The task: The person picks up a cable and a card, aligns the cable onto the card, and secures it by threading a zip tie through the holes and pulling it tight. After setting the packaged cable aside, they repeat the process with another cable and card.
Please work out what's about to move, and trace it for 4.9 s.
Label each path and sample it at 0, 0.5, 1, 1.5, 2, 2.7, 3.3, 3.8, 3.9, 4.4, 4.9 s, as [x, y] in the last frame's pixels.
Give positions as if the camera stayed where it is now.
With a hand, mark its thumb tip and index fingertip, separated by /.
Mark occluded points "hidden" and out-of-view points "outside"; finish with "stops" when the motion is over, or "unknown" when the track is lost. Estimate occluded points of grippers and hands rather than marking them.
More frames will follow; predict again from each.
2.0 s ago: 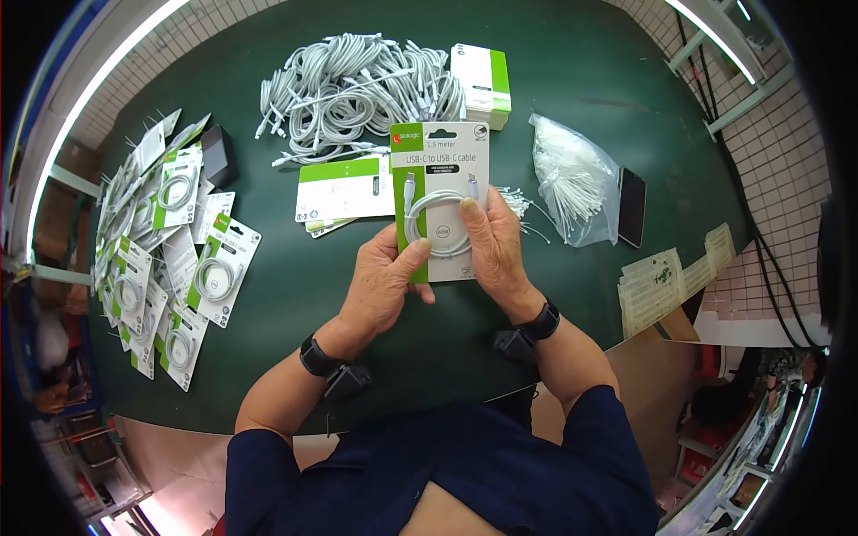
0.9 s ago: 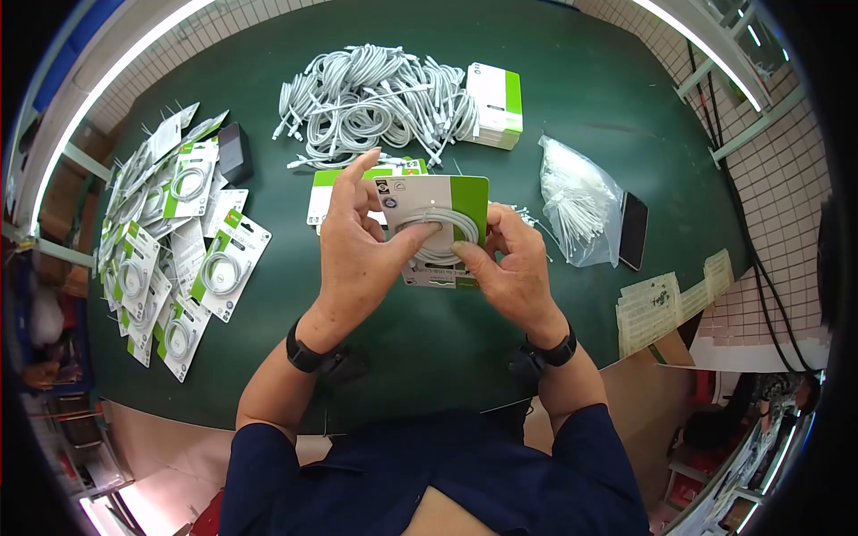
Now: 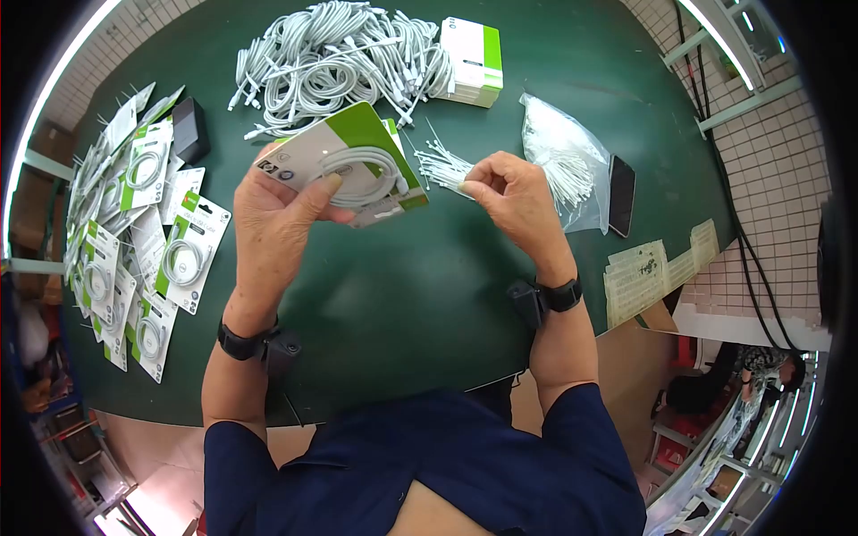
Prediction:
green and white card with coiled cable attached: [349, 169] [358, 181] [362, 186] [361, 183] [371, 178] [361, 180] [375, 186] [429, 290] [429, 259] [395, 246] [400, 243]
white zip tie: hidden hidden hidden [464, 198] [467, 204] [459, 245] [434, 249] [466, 247] [446, 219] [397, 223] [412, 219]
left hand: [338, 178]/[328, 153] [363, 204]/[348, 180] [350, 186]/[365, 175] [346, 193]/[357, 171] [382, 219]/[371, 202] [382, 226]/[367, 213] [395, 242]/[386, 229] [434, 285]/[436, 280] [416, 262]/[419, 251] [366, 197]/[381, 184] [398, 227]/[398, 199]
right hand: [465, 183]/[469, 174] [462, 195]/[471, 193] [473, 201]/[477, 196] [482, 196]/[485, 191] [460, 191]/[462, 187] [429, 244]/[444, 233] [420, 242]/[417, 235] [451, 285]/[452, 266] [464, 237]/[467, 218] [413, 235]/[400, 231] [416, 223]/[418, 226]

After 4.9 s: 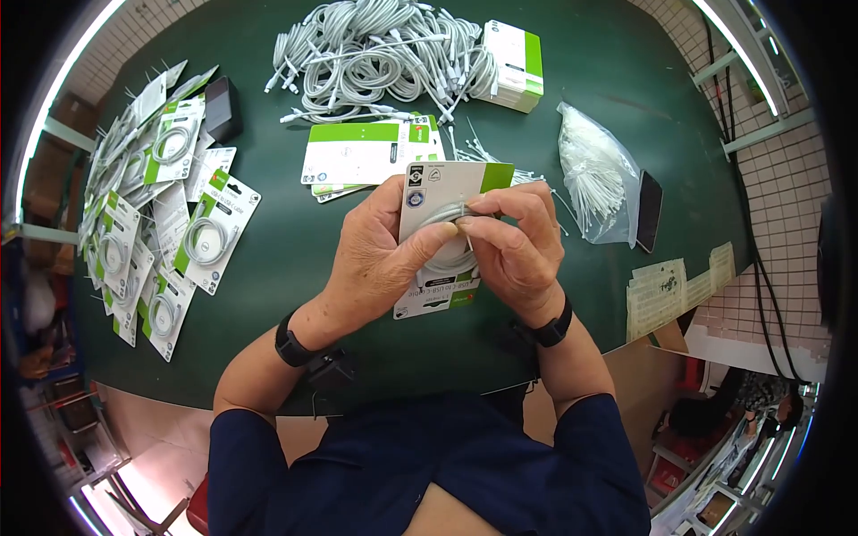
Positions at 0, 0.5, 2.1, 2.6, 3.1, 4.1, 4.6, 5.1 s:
green and white card with coiled cable attached: [445, 239] [441, 232] [448, 247] [445, 241] [447, 243] [458, 247] [473, 266] [472, 266]
white zip tie: [460, 214] [448, 223] [465, 218] [453, 220] [455, 221] [471, 238] [481, 263] [482, 262]
left hand: [446, 221]/[446, 194] [432, 209]/[433, 179] [446, 222]/[448, 191] [442, 220]/[441, 189] [443, 221]/[442, 188] [453, 237]/[453, 203] [470, 261]/[467, 228] [467, 259]/[465, 230]
right hand: [462, 220]/[468, 222] [444, 258]/[461, 261] [477, 212]/[471, 199] [469, 235]/[460, 232] [465, 231]/[462, 228] [535, 173]/[538, 161] [490, 221]/[484, 226] [481, 219]/[488, 226]

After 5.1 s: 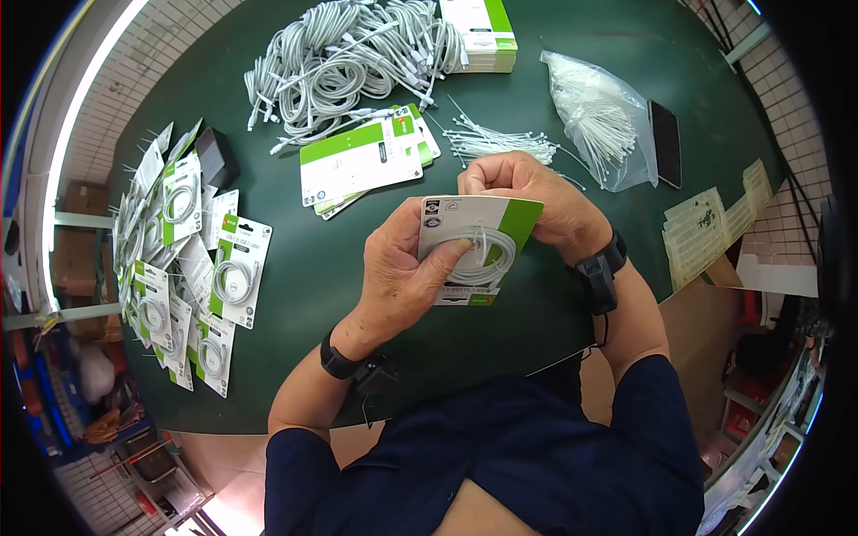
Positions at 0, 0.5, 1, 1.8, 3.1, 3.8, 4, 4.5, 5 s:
green and white card with coiled cable attached: [473, 251] [471, 257] [437, 241] [431, 222] [443, 207] [415, 207] [294, 217] [97, 258] hidden
white zip tie: [483, 244] [478, 242] [436, 211] [419, 185] [430, 161] hidden hidden hidden hidden
left hand: [466, 245]/[457, 215] [476, 253]/[460, 216] [436, 211]/[420, 187] [410, 188]/[396, 160] [425, 212]/[410, 177] [413, 226]/[408, 194] [286, 237]/[280, 212] [108, 252]/[119, 244] [252, 158]/[252, 142]
right hand: [468, 200]/[480, 204] [454, 185]/[465, 186] [503, 131]/[498, 138] [442, 191]/[433, 177] [455, 172]/[444, 168] [465, 171]/[451, 158] [476, 157]/[462, 154] [450, 183]/[443, 188] [445, 192]/[440, 193]

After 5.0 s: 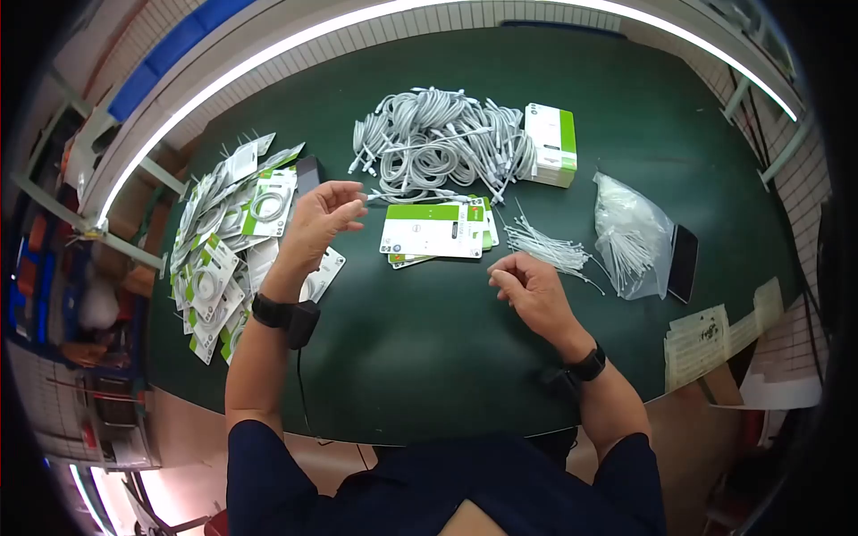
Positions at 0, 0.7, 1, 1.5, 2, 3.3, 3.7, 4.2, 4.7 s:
coiled white USB cable: hidden [433, 129] [483, 200] [492, 285] [479, 283] [472, 276] [463, 312] [470, 322] [486, 279]
left hand: [362, 199]/[362, 186] [442, 132]/[432, 125] [488, 202]/[483, 194] [499, 295]/[487, 285] [480, 270]/[476, 276] [459, 267]/[471, 258] [469, 301]/[467, 279] [472, 324]/[481, 306] [451, 265]/[423, 204]
right hand: [498, 271]/[494, 272] [499, 274]/[496, 274] [506, 271]/[491, 287] [511, 273]/[496, 310] unknown

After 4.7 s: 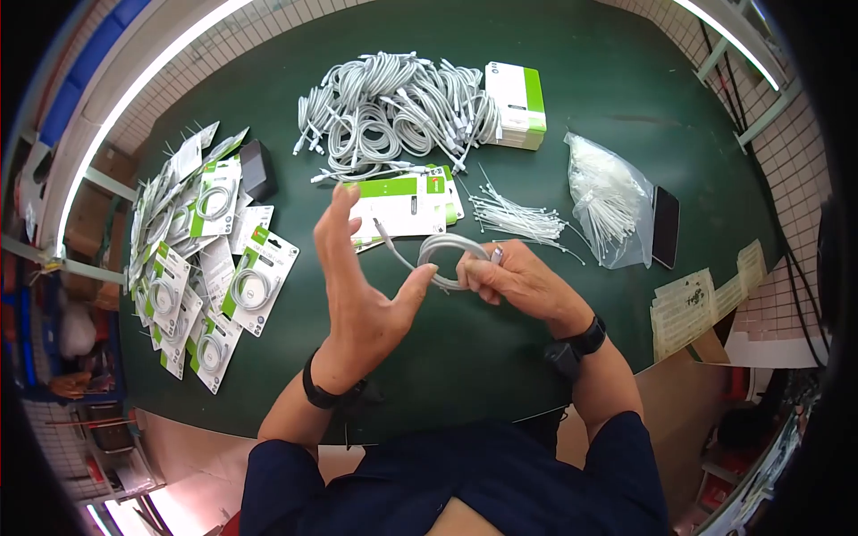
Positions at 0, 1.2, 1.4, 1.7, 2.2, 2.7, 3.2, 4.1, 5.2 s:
coiled white USB cable: [453, 261] [443, 262] [433, 259] [435, 266] [436, 286] [447, 272] [476, 223] [483, 213] [438, 251]
green and white packaging card: [395, 206] [395, 206] [395, 206] [395, 206] [395, 206] [395, 206] [400, 204] [442, 280] [425, 271]
left hand: [411, 252]/[368, 186] [468, 300]/[474, 289] [448, 301]/[457, 296] [439, 315]/[457, 308] [426, 330]/[455, 318] [437, 311]/[461, 301] [402, 236]/[399, 184] [408, 293]/[404, 297] [419, 300]/[436, 288]
right hand: [465, 264]/[467, 287] [468, 260]/[458, 235] [468, 286]/[461, 228] [462, 300]/[449, 284] [456, 330]/[451, 298] [469, 313]/[466, 300] [482, 262]/[482, 246] [485, 255]/[492, 242] [453, 284]/[453, 273]

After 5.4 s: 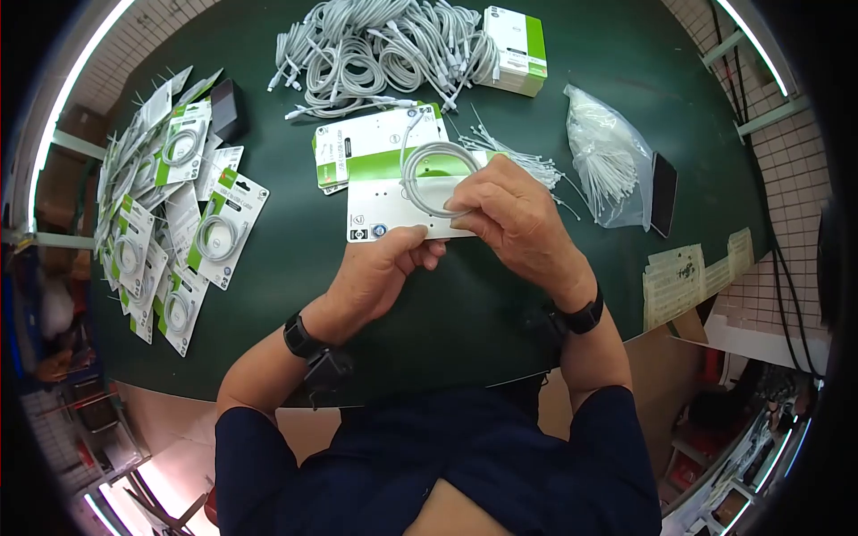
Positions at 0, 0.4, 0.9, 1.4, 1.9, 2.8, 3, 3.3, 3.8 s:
coiled white USB cable: [441, 178] [425, 191] [412, 206] [409, 214] [410, 215] [370, 185] [372, 186] [374, 185] [382, 187]
green and white packaging card: [422, 198] [431, 196] [413, 213] [407, 226] [411, 229] [390, 200] [392, 199] [396, 198] [401, 199]
left hand: [419, 228]/[432, 210] [428, 231]/[444, 215] [416, 210]/[417, 205] [405, 209]/[411, 203] [399, 209]/[409, 207] [370, 188]/[371, 178] [377, 187]/[375, 173] [380, 184]/[378, 173] [387, 184]/[386, 176]
right hand: [457, 220]/[460, 203] [446, 232]/[441, 216] [426, 249]/[419, 228] [422, 256]/[414, 234] [418, 255]/[415, 237] [490, 181]/[514, 164] [496, 176]/[504, 173] [507, 176]/[509, 172] [495, 173]/[499, 166]

